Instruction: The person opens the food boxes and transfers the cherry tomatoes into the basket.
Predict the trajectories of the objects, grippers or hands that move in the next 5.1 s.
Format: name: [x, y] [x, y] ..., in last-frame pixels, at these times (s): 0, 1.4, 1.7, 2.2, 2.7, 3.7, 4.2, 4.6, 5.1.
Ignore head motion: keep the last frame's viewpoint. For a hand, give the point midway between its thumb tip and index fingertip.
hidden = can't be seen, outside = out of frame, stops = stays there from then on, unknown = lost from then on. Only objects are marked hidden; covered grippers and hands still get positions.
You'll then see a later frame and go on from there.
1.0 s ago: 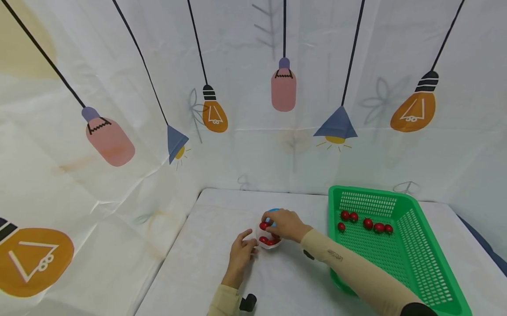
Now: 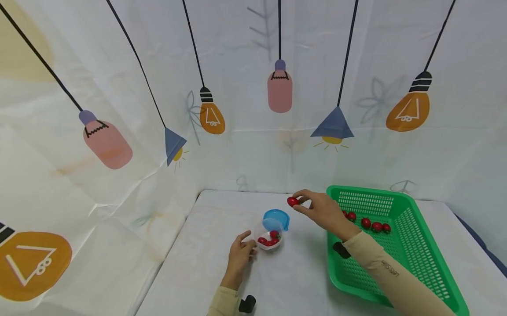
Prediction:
red cherry tomato: [292, 201] [349, 220] [349, 226] stops
right hand: [295, 205] [352, 225] [354, 230] [355, 227] [346, 209] [295, 196] [274, 220] [273, 233] [273, 239]

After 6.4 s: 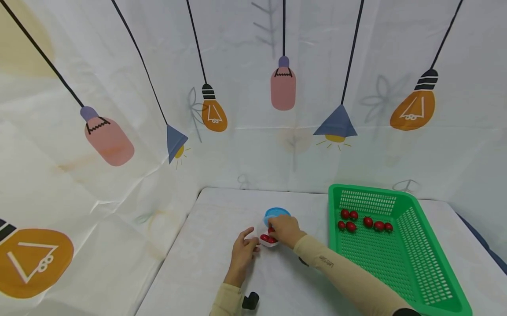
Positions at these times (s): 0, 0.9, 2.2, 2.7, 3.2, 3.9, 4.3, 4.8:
red cherry tomato: [271, 230] [271, 229] [294, 208] [321, 203] [350, 207] [365, 221] [362, 227] [361, 231]
right hand: [270, 235] [271, 234] [294, 212] [323, 205] [351, 211] [366, 225] [365, 230] [366, 226]

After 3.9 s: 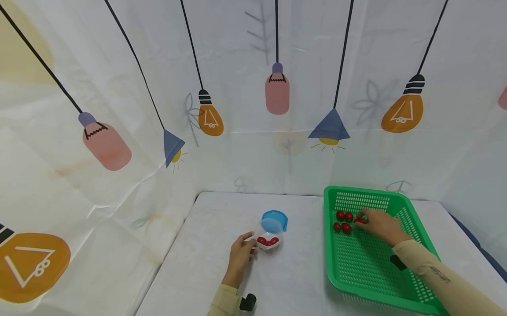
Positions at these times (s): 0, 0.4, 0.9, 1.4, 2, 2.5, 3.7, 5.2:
red cherry tomato: [359, 221] [357, 228] [356, 231] stops
right hand: [361, 225] [359, 231] [361, 226] [349, 215] [312, 206] [283, 197] [258, 238] [260, 241]

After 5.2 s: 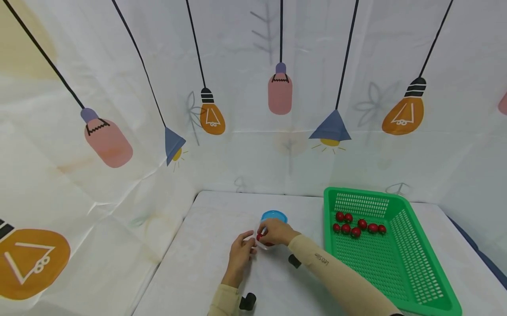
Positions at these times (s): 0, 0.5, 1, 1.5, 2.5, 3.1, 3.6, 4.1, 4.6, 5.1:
red cherry tomato: [261, 236] [261, 236] [261, 235] [261, 235] [271, 225] [284, 217] [300, 211] [332, 207] [355, 217] [363, 230]
right hand: [260, 241] [262, 239] [261, 240] [261, 240] [270, 229] [283, 221] [302, 215] [332, 211] [357, 222] [368, 235]

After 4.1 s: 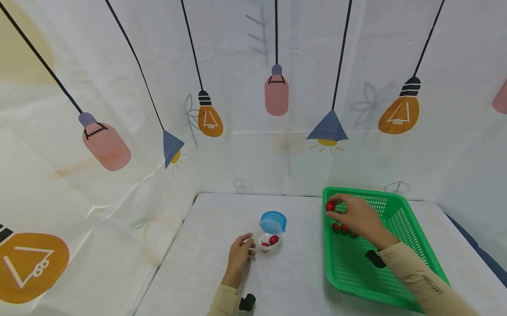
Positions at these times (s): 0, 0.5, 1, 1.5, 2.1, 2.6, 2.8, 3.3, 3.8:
red cherry tomato: [330, 206] [354, 216] [362, 229] [363, 234] stops
right hand: [331, 210] [356, 221] [367, 234] [366, 240] [364, 237] [338, 222] [325, 221] [295, 219] [277, 228]

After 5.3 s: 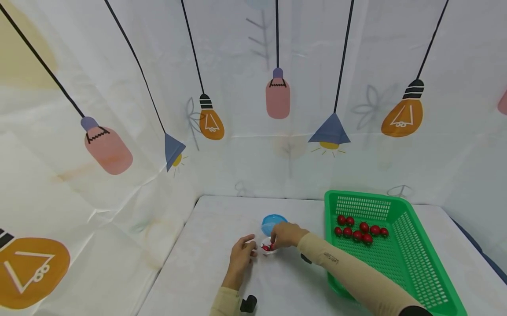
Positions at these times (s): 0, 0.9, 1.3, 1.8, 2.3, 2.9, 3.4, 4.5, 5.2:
red cherry tomato with stem: [273, 246] [273, 246] [271, 245] [272, 235] [282, 223] [319, 210] [360, 209] [375, 227] [374, 228]
right hand: [272, 250] [272, 250] [270, 250] [272, 242] [282, 228] [320, 216] [362, 212] [381, 234] [380, 237]

